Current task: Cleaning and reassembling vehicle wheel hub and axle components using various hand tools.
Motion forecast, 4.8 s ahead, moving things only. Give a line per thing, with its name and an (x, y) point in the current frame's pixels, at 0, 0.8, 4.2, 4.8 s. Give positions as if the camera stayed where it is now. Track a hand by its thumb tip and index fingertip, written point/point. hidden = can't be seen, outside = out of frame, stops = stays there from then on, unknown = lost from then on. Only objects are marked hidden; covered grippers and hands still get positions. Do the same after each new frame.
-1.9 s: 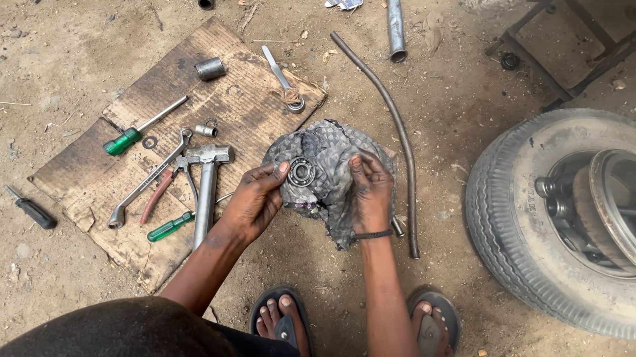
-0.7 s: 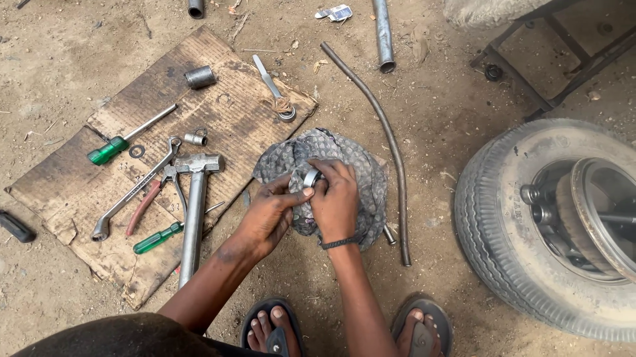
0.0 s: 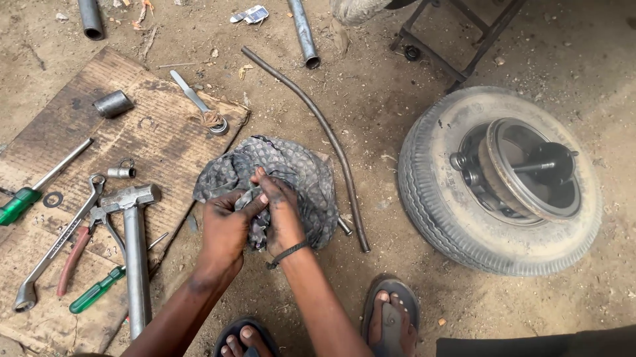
steel ball bearing: (350, 190) (475, 199) (461, 200) (461, 200)
grey patterned cloth: (270, 188) (308, 197) (271, 189) (285, 176)
left hand: (261, 201)/(258, 192) (238, 156)/(235, 149) (228, 212)/(239, 204) (182, 271)/(178, 266)
right hand: (266, 172)/(256, 176) (477, 204)/(474, 192) unknown

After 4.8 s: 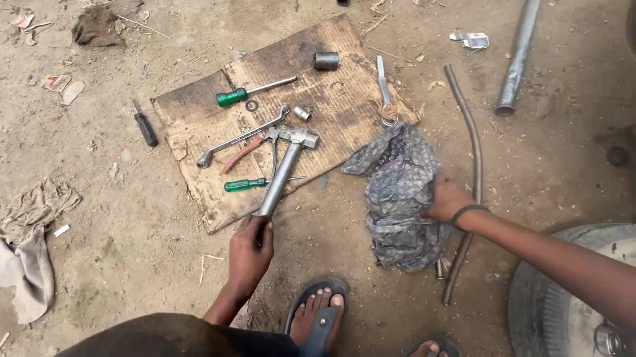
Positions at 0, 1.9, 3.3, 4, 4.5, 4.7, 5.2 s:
grey patterned cloth: (399, 195) (577, 182) (495, 261) stops
brown rag: hidden (416, 213) (456, 156) (529, 212) (584, 189) (591, 185) (633, 167)
left hand: (276, 224)/(275, 218) (396, 164)/(388, 164) (493, 74)/(458, 75) (539, 91)/(532, 57) (573, 193)/(589, 142) (565, 191)/(536, 158) (610, 180)/outside
right hand: (422, 217)/(442, 186) outside (472, 164)/(491, 139) (601, 163)/(609, 164) (612, 171)/(633, 136) outside outside

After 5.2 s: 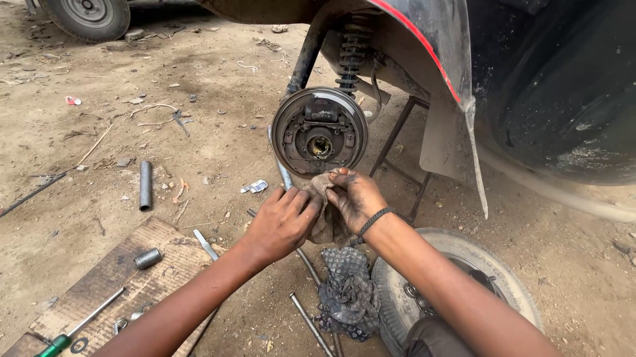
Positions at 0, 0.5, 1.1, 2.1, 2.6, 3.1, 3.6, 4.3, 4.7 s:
brown rag: (324, 206) (317, 208) (325, 168) (325, 184) (317, 172) (319, 178) (329, 182) (323, 170) (323, 160)
left hand: (314, 217)/(314, 198) (303, 195)/(302, 189) (316, 161)/(323, 142) (319, 175)/(316, 164) (301, 181)/(302, 156) (308, 194)/(311, 159) (324, 172)/(320, 163) (304, 181)/(304, 147) (317, 186)/(318, 168)
right hand: (333, 174)/(337, 169) (337, 172)/(342, 170) (345, 164)/(348, 162) (331, 169)/(332, 146) (323, 167)/(323, 145) (323, 164)/(330, 159) (340, 182)/(337, 155) (325, 173)/(336, 165) (333, 173)/(334, 146)

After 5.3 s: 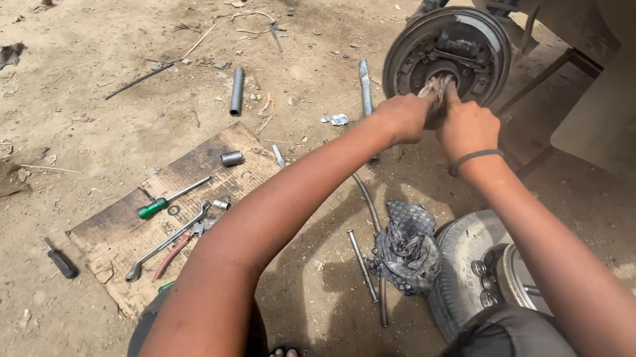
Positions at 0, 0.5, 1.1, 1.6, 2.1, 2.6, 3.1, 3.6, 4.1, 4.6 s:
brown rag: (437, 94) (418, 115) (418, 115) (418, 115) (439, 113) (436, 113) (443, 107) (448, 109) (439, 112) (441, 98)
small green-handled screwdriver: (167, 287) (167, 287) (179, 261) hidden hidden hidden hidden (465, 66) (457, 66) (449, 66)
left hand: (403, 122)/(415, 100) (137, 212)/(133, 206) (177, 273)/(171, 268) (169, 212)/(166, 205) (419, 87)/(418, 84) (428, 88)/(430, 76) (428, 80)/(432, 58) (434, 88)/(431, 75) (428, 87)/(431, 69) (430, 84)/(425, 80)
right hand: (443, 128)/(446, 89) (437, 148)/(446, 132) (418, 181)/(423, 163) (412, 183)/(416, 168) (470, 99)/(474, 105) (483, 26)/(494, 27) (472, 31)/(474, 33) (479, 29)/(477, 31) (468, 38)/(463, 43) (476, 31)/(489, 33)

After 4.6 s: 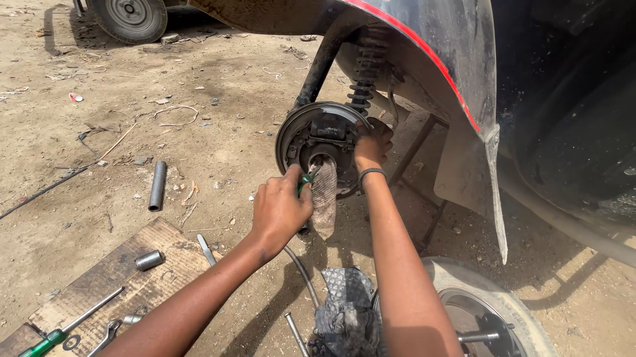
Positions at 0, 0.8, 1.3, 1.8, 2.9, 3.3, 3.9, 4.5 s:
brown rag: (323, 195) (328, 191) (330, 190) (336, 183) (326, 175) (323, 165) stops
left hand: (305, 188)/(302, 184) (303, 178)/(296, 171) (297, 181)/(292, 163) (307, 188)/(311, 171) (305, 180)/(310, 167) (309, 182)/(313, 167) (296, 183)/(296, 171) (297, 177)/(304, 166)

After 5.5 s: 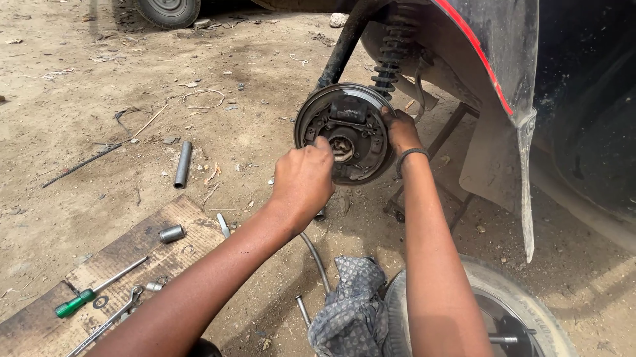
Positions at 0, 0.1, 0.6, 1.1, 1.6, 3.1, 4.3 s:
brown rag: (341, 149) (342, 149) (348, 150) (351, 147) (346, 142) hidden (356, 147)
left hand: (314, 170)/(317, 157) (316, 168)/(318, 155) (330, 166)/(329, 154) (331, 158)/(327, 147) (337, 156)/(335, 152) (354, 159)/(352, 154) (342, 163)/(340, 152)
right hand: (386, 106)/(383, 113) (385, 107)/(382, 116) (386, 107)/(383, 118) (394, 117)/(397, 123) (391, 112)/(388, 114) (403, 104)/(407, 112) (405, 106)/(411, 114)

